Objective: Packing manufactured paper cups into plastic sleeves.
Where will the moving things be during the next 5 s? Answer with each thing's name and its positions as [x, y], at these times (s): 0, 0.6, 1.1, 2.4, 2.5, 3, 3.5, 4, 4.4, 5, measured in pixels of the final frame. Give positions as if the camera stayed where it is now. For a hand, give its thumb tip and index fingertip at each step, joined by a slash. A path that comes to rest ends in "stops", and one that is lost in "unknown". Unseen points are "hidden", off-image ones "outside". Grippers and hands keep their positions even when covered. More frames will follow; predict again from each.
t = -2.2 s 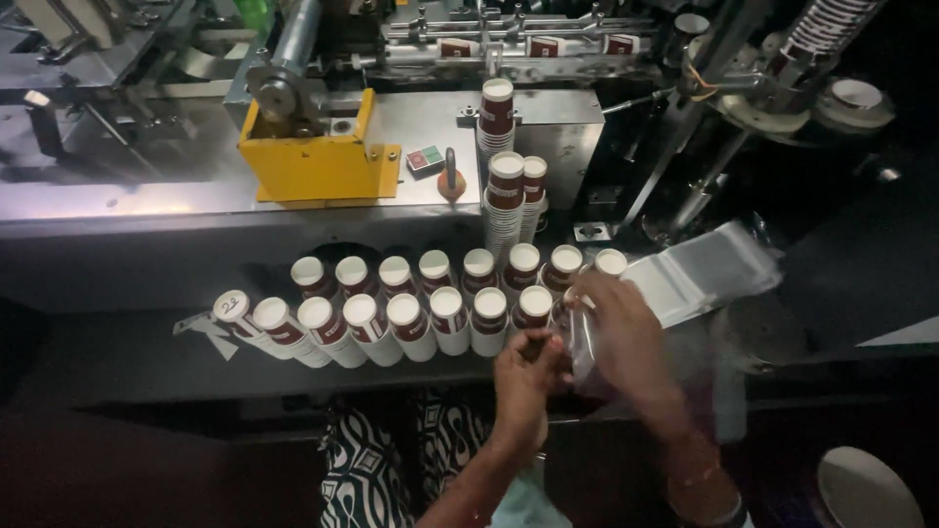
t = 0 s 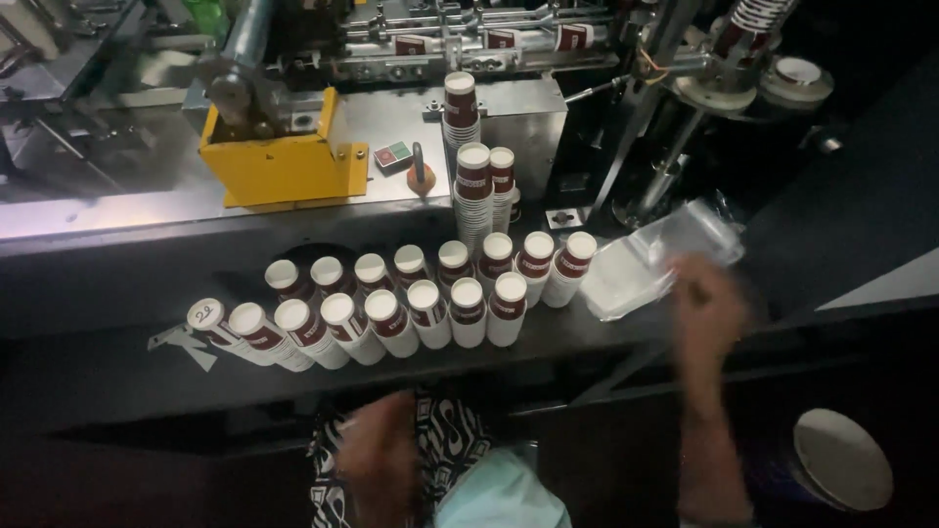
stack of paper cups: [508, 309] [508, 309] [508, 309] [464, 454] hidden hidden hidden hidden hidden hidden
clear plastic sleeve: [678, 249] [499, 410] hidden [468, 449] [498, 421] hidden hidden hidden hidden hidden
clear plastic sleeve: hidden hidden hidden hidden hidden hidden [673, 260] [507, 411] [478, 446] [491, 475]
left hand: [453, 461]/[443, 451] [488, 439]/[492, 421] [490, 466]/[491, 462] [474, 406]/[482, 388] [474, 422]/[474, 407] unknown
right hand: [671, 276]/[666, 268] [520, 423]/[519, 377] [510, 470]/[512, 471] [484, 456]/[481, 437] [492, 442]/[494, 428] [526, 419]/[518, 379] [634, 273]/[639, 271] [523, 413]/[529, 375] [498, 432]/[493, 398] [503, 463]/[513, 460]

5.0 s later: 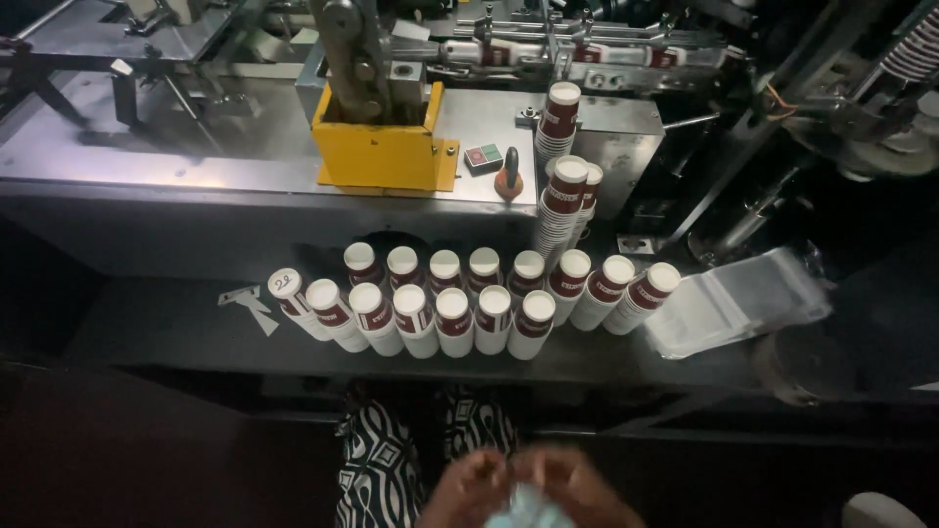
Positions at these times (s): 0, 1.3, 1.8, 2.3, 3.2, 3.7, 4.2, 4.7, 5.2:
stack of paper cups: [531, 326] [518, 467] hidden hidden hidden hidden hidden hidden hidden
stack of paper cups: [493, 320] [493, 320] [493, 320] [493, 320] [493, 320] [493, 320] [493, 320] [497, 353] [456, 464]
clear plastic sleeve: [518, 496] [517, 466] hidden hidden hidden hidden hidden hidden hidden
clear plastic sleeve: hidden hidden hidden [724, 296] [507, 459] [510, 473] [497, 468] [497, 345] [456, 463]
left hand: [496, 482]/[504, 482] [525, 479]/[523, 467] unknown
right hand: [532, 485]/[542, 484] [524, 452]/[534, 439] [631, 362]/[630, 362] [718, 299]/[720, 294] [532, 454]/[545, 412] [535, 466]/[519, 429] [518, 436]/[504, 436] [508, 350]/[507, 332] [479, 479]/[471, 454]

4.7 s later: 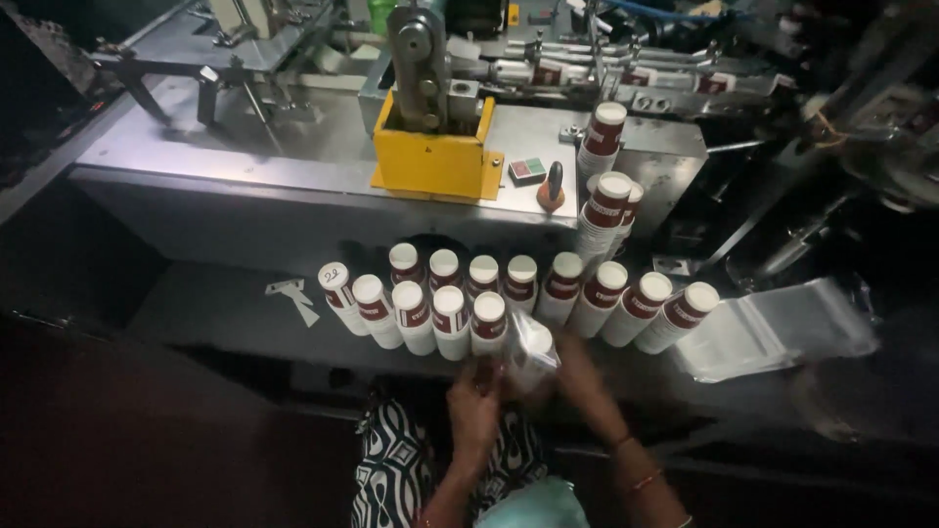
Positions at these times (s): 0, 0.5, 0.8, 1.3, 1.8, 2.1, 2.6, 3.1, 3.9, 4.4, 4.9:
stack of paper cups: [531, 356] [487, 456] [533, 456] hidden hidden hidden hidden hidden hidden hidden hidden
stack of paper cups: [679, 317] [679, 317] [679, 317] [679, 317] [679, 317] [679, 317] [679, 317] [679, 317] [679, 317] [660, 367] [557, 506]
clear plastic sleeve: [531, 349] [487, 456] [533, 455] hidden hidden hidden hidden hidden hidden hidden hidden
clear plastic sleeve: hidden hidden hidden hidden [771, 322] [781, 316] [833, 313] [553, 446] [627, 492] [657, 367] [553, 502]
left hand: [498, 372]/[493, 362] [502, 414]/[506, 404] [535, 452]/[537, 430] unknown
right hand: [541, 355]/[541, 338] [507, 475]/[501, 449] [538, 466]/[544, 421] [698, 335]/[700, 332] [753, 318]/[765, 310] [755, 312]/[780, 299] [818, 337]/[823, 332] [560, 463]/[558, 447] [651, 439]/[653, 448] [661, 368]/[664, 347] [557, 505]/[561, 485]

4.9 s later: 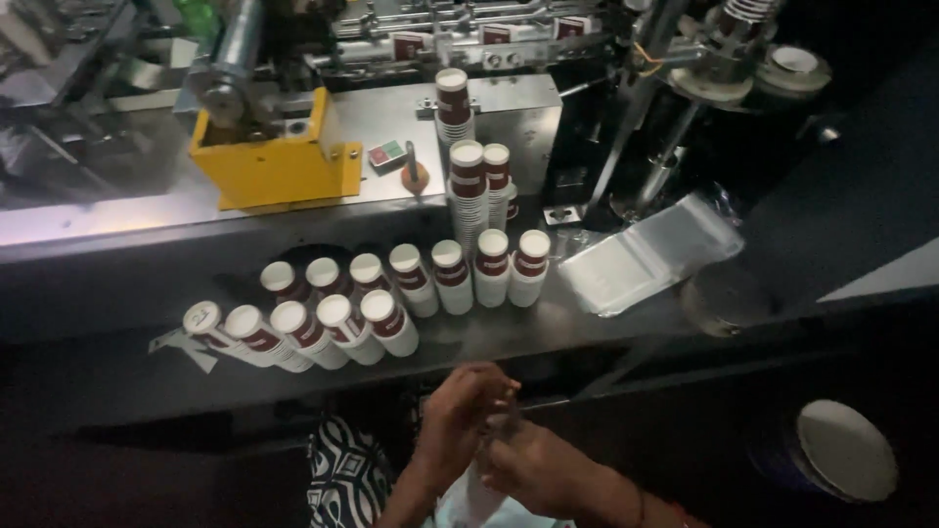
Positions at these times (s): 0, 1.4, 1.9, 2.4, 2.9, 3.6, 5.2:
stack of paper cups: [530, 267] [530, 267] [530, 267] [530, 267] [530, 267] [537, 398] hidden
clear plastic sleeve: hidden [653, 237] [461, 439] [476, 452] [523, 401] [538, 398] hidden
left hand: [504, 397]/[507, 395] [373, 486]/[355, 502] [442, 446]/[420, 420] [470, 459]/[468, 446] [507, 387]/[509, 371] [499, 355]/[497, 353] [314, 497]/[308, 476]
right hand: [492, 477]/[493, 456] [643, 251]/[654, 244] [488, 431]/[485, 427] [488, 457]/[488, 443] [543, 361]/[538, 355] [525, 342]/[526, 332] [678, 256]/[683, 250]

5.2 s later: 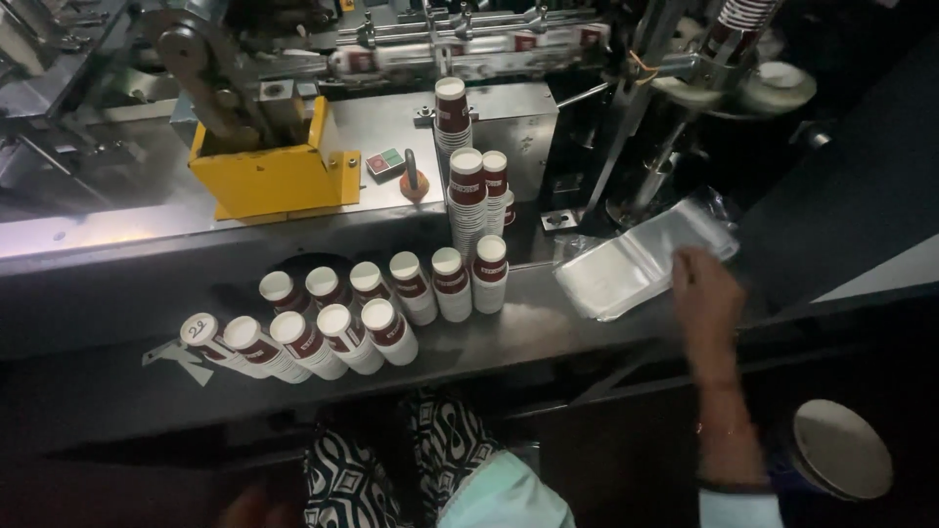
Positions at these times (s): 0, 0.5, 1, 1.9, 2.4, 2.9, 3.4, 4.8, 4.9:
stack of paper cups: [489, 273] [489, 273] [489, 273] [489, 273] [489, 273] [495, 316] [470, 490] hidden hidden
clear plastic sleeve: [675, 242] [448, 439] [466, 449] [468, 467] [496, 479] [514, 323] [470, 487] hidden hidden
clear plastic sleeve: hidden hidden hidden hidden hidden hidden hidden [632, 254] [647, 236]
left hand: [309, 511]/[303, 489] [438, 444]/[451, 431] [448, 462]/[459, 472] [460, 477]/[459, 454] [476, 464]/[479, 462] [472, 317]/[469, 316] [469, 407]/[472, 397] [257, 500]/[226, 466] [306, 478]/[272, 441]
right hand: [674, 263]/[679, 256] [464, 487]/[466, 470] [493, 444]/[486, 439] [480, 458]/[470, 418] [509, 437]/[509, 440] [498, 292]/[493, 284] [473, 466]/[471, 449] [616, 266]/[618, 261] [636, 249]/[638, 241]

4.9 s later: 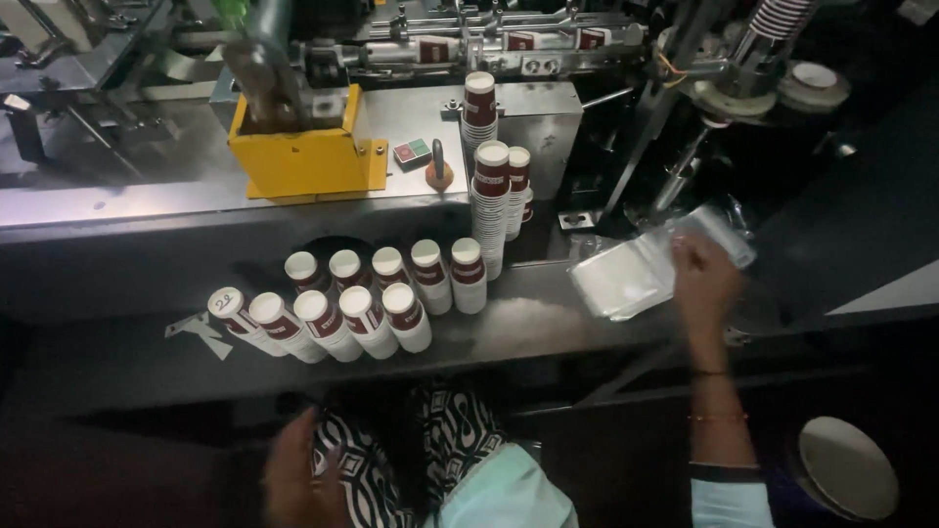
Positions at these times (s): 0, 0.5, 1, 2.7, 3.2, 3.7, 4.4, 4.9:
stack of paper cups: [406, 317] [406, 317] [406, 317] [446, 459] hidden hidden hidden hidden
clear plastic sleeve: [682, 242] [482, 429] [476, 461] [452, 453] hidden hidden hidden hidden
clear plastic sleeve: hidden hidden hidden hidden hidden [671, 263] [470, 429] [463, 453]
left hand: [330, 451]/[302, 412] [470, 450]/[460, 445] [469, 465]/[465, 452] [463, 463]/[458, 447] unknown
right hand: [669, 254]/[672, 247] [511, 441]/[521, 387] [485, 463]/[486, 452] [458, 467]/[441, 408] [560, 336]/[563, 330] [636, 280]/[644, 272] [489, 442]/[487, 401] [489, 452]/[478, 405]

